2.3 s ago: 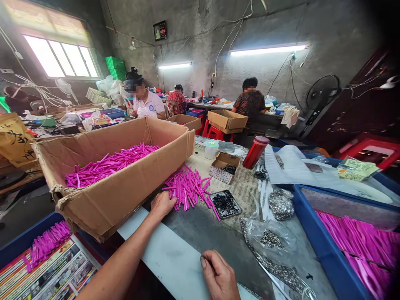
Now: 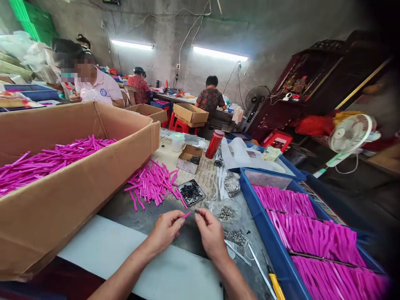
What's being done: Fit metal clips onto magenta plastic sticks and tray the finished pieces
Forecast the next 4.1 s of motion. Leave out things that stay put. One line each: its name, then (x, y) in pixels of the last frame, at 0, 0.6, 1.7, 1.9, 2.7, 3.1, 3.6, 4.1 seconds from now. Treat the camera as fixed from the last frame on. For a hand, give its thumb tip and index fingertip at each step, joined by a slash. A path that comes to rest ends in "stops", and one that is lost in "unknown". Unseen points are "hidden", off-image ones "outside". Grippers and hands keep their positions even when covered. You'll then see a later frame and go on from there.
magenta plastic stick: (185, 216) (179, 208) (176, 207) (177, 207) (177, 206) (179, 208) (182, 209) (183, 210)
left hand: (184, 220)/(187, 226) (177, 210)/(180, 214) (180, 211)/(181, 209) (181, 211)/(181, 209) (182, 211)/(180, 208) (182, 214)/(183, 209) (181, 212)/(187, 209) (181, 214)/(187, 213)
right hand: (197, 215)/(193, 212) (195, 199)/(193, 202) (185, 206)/(187, 210) (183, 209)/(184, 213) (183, 210)/(184, 217) (185, 211)/(187, 216) (190, 208)/(190, 213) (189, 208)/(189, 212)

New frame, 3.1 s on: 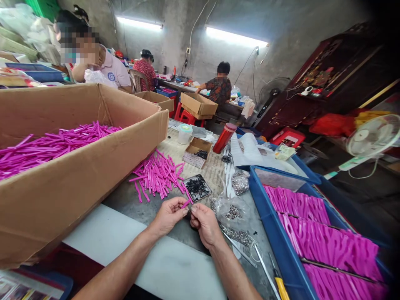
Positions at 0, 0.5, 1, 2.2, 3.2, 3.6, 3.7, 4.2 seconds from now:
small black insert: (189, 209) (195, 203) (195, 204) hidden hidden hidden hidden hidden
left hand: (189, 211)/(190, 206) (188, 208)/(194, 205) (188, 211)/(194, 210) (188, 212)/(193, 215) stops
right hand: (192, 207)/(194, 213) (198, 205)/(197, 210) (196, 205)/(196, 209) (199, 205)/(195, 205) (234, 213)/(230, 216) (233, 214)/(229, 215) (234, 214)/(230, 215) (221, 224)/(217, 228)

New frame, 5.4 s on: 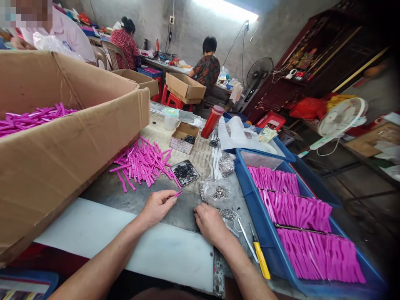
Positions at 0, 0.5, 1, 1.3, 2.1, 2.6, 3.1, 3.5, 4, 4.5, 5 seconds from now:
magenta plastic stick: (178, 194) (178, 193) (178, 194) (177, 195) (190, 202) (201, 211) (203, 213) (202, 214) (197, 212) (189, 211) (188, 211)
left hand: (176, 198)/(180, 199) (176, 198)/(180, 199) (176, 199)/(180, 199) (176, 199)/(180, 198) (187, 210)/(193, 201) (198, 221)/(204, 211) (201, 223)/(209, 214) (200, 223)/(207, 213) (197, 220)/(200, 210) (187, 220)/(192, 209) (185, 220)/(190, 209)
right hand: (198, 213)/(195, 216) (199, 213)/(195, 215) (198, 213)/(194, 214) (199, 211)/(195, 213) (202, 209)/(201, 211) (207, 212)/(205, 214) (207, 213)/(203, 215) (205, 213)/(202, 213) (205, 210)/(202, 214) (202, 214)/(199, 216) (201, 216)/(197, 218)

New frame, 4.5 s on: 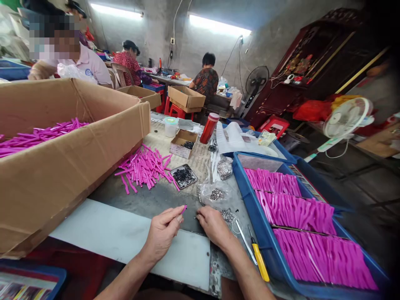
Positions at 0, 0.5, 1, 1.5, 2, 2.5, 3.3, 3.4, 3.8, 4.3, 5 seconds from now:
magenta plastic stick: (184, 209) (183, 209) (184, 210) (190, 214) stops
left hand: (181, 217)/(186, 207) (179, 217)/(185, 207) (181, 218)/(186, 208) (187, 222)/(194, 213) stops

